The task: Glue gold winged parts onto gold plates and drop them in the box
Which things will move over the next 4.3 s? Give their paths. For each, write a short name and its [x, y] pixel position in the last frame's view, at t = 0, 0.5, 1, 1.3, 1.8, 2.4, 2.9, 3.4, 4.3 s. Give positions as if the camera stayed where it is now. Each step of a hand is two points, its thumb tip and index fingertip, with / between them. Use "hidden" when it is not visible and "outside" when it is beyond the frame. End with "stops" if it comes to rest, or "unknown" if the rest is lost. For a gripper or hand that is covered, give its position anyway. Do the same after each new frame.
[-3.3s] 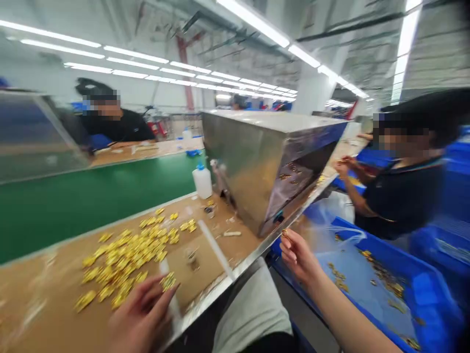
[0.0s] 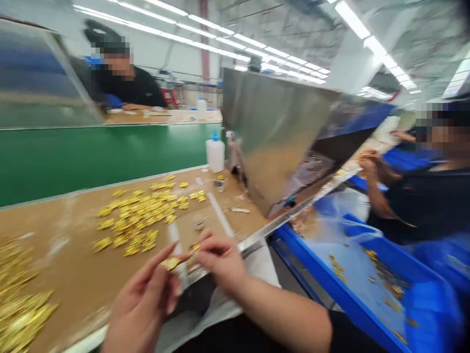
square gold plate: [171, 263] [195, 261] [195, 265] [197, 264] [197, 263] [192, 285] [186, 288] [188, 272] [168, 266]
gold ring-shaped winged part: [195, 249] [201, 254] [203, 256] [200, 257] [198, 252] [193, 273] [186, 274] [188, 261] [167, 258]
left hand: [169, 263]/[176, 247] [173, 265]/[187, 244] [178, 265]/[194, 252] [177, 265]/[194, 251] [176, 263]/[195, 250] [184, 303]/[145, 281] [173, 306]/[131, 287] [179, 284]/[157, 274] [140, 274]/[156, 248]
right hand: [186, 270]/[192, 264] [190, 268]/[189, 264] [190, 268]/[188, 265] [189, 268]/[187, 267] [189, 268]/[179, 268] [179, 291]/[173, 285] [171, 291]/[164, 290] [176, 279]/[170, 276] [175, 275]/[168, 263]

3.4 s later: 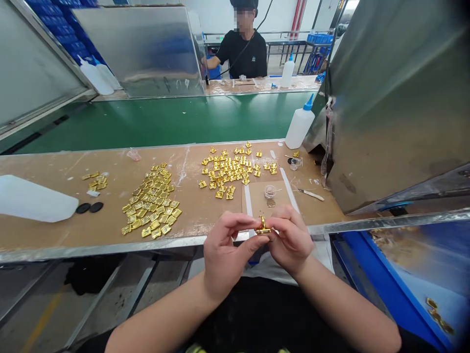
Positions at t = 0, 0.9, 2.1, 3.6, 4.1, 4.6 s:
square gold plate: [263, 230] [246, 218] [232, 221] [221, 201] stops
gold ring-shaped winged part: [263, 222] [245, 211] [233, 218] [221, 198] stops
square gold plate: hidden hidden hidden hidden [177, 212] [197, 207]
left hand: [265, 238]/[252, 222] [243, 216]/[247, 201] [242, 221]/[242, 214] unknown
right hand: [265, 233]/[260, 227] [260, 228]/[261, 217] [317, 219]/[302, 240] [367, 259]/[348, 278] [311, 222]/[308, 239] [274, 190]/[283, 199]

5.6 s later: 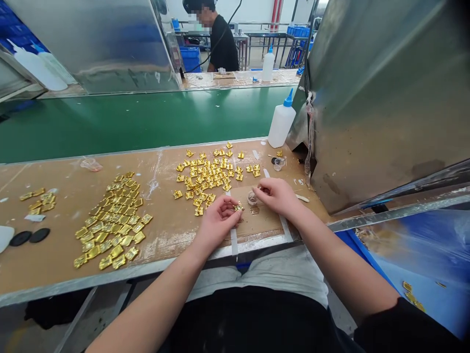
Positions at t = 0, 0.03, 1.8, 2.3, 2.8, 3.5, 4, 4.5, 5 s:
thin glue applicator stick: [256, 189] [256, 188] hidden hidden hidden hidden [254, 196] [255, 201] [253, 204]
right hand: [255, 190]/[266, 197] [254, 189]/[265, 197] [327, 217]/[324, 223] [409, 217]/[364, 211] [308, 190]/[302, 203] [254, 194]/[262, 202] [256, 191]/[267, 197] [262, 194]/[269, 208] [256, 196]/[263, 210]

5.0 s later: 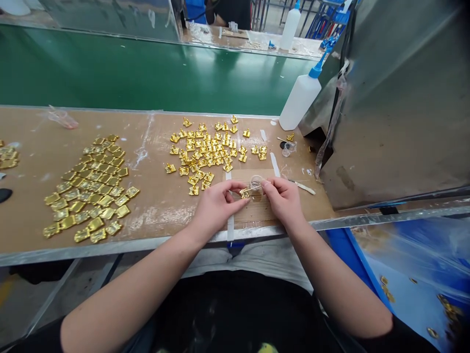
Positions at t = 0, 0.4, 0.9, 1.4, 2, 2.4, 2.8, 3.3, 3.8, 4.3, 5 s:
square gold plate: [245, 193] [245, 192] [244, 193] [245, 192] [245, 193] [245, 193] [245, 192] [239, 192] [239, 190] [242, 190] [263, 230]
left hand: [249, 199]/[246, 189] [248, 200]/[245, 189] [248, 199]/[245, 189] [248, 200]/[246, 189] [248, 200]/[246, 189] [249, 201]/[246, 190] [249, 200]/[246, 189] [247, 197]/[241, 189] [248, 198]/[234, 185] [256, 199]/[238, 184] [269, 245]/[269, 217]
right hand: [262, 181]/[266, 197] [260, 183]/[270, 199] [265, 176]/[274, 189] [262, 185]/[272, 200] [258, 184]/[267, 198] [258, 184]/[266, 198] [260, 185]/[270, 200] [258, 182]/[268, 192] outside outside [322, 270]/[324, 262]

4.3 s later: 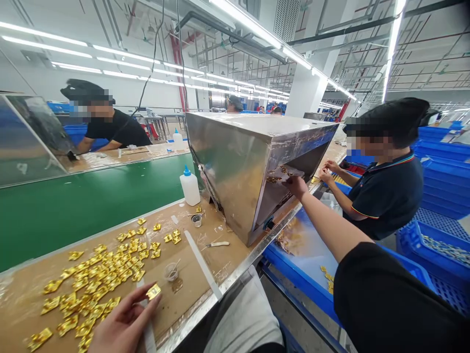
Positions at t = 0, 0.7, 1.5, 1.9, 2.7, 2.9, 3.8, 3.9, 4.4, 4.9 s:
square gold plate: [153, 291] [154, 325] outside outside outside outside [139, 349] [138, 351] outside outside
gold ring-shaped winged part: hidden [197, 307] outside outside hidden hidden hidden hidden [177, 302] [150, 349]
left hand: [162, 293]/[154, 286] [158, 338]/[161, 308] outside/[133, 339] outside/[137, 346] outside/[150, 340] outside/[153, 338] outside/[151, 331] outside/[149, 332] outside/[150, 340] outside/[164, 343]
right hand: [282, 177]/[286, 180] [194, 323]/[186, 316] outside outside [199, 275]/[211, 280] [197, 270]/[202, 266] [212, 259]/[216, 263] [209, 260]/[214, 262] [178, 307]/[179, 308] outside

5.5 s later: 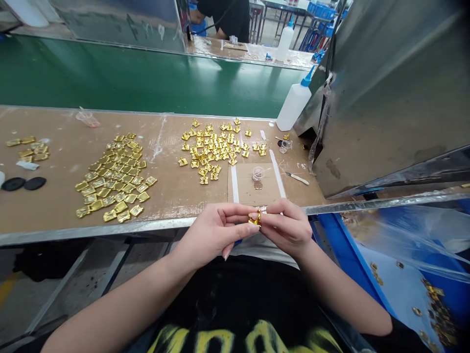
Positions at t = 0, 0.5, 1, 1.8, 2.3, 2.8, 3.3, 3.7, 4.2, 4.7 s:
square gold plate: [254, 222] [262, 227] [273, 236] [248, 200] [237, 201] [234, 196] [195, 174] stops
gold ring-shaped winged part: [258, 216] [266, 218] [276, 226] [249, 192] [239, 196] [233, 191] [195, 171] stops
square gold plate: hidden hidden hidden hidden hidden hidden hidden [146, 178] [185, 171] [237, 175]
thin glue applicator stick: hidden hidden hidden hidden [255, 194] [266, 195] [279, 190] [283, 168] [261, 170] [260, 169]
left hand: [262, 225]/[263, 217] [264, 238]/[256, 219] [275, 248]/[262, 217] [244, 203]/[227, 179] [237, 208]/[226, 174] [222, 201]/[231, 184] [198, 181]/[196, 174] [156, 180]/[149, 178] [192, 172]/[189, 172] [244, 177]/[246, 174]
right hand: [257, 222]/[251, 217] [258, 228]/[259, 226] [268, 234]/[269, 232] [250, 198]/[247, 197] [255, 202]/[257, 194] [267, 198]/[266, 193] [281, 197]/[279, 192] [286, 173]/[283, 176] [261, 168]/[270, 178] [260, 167]/[272, 172]

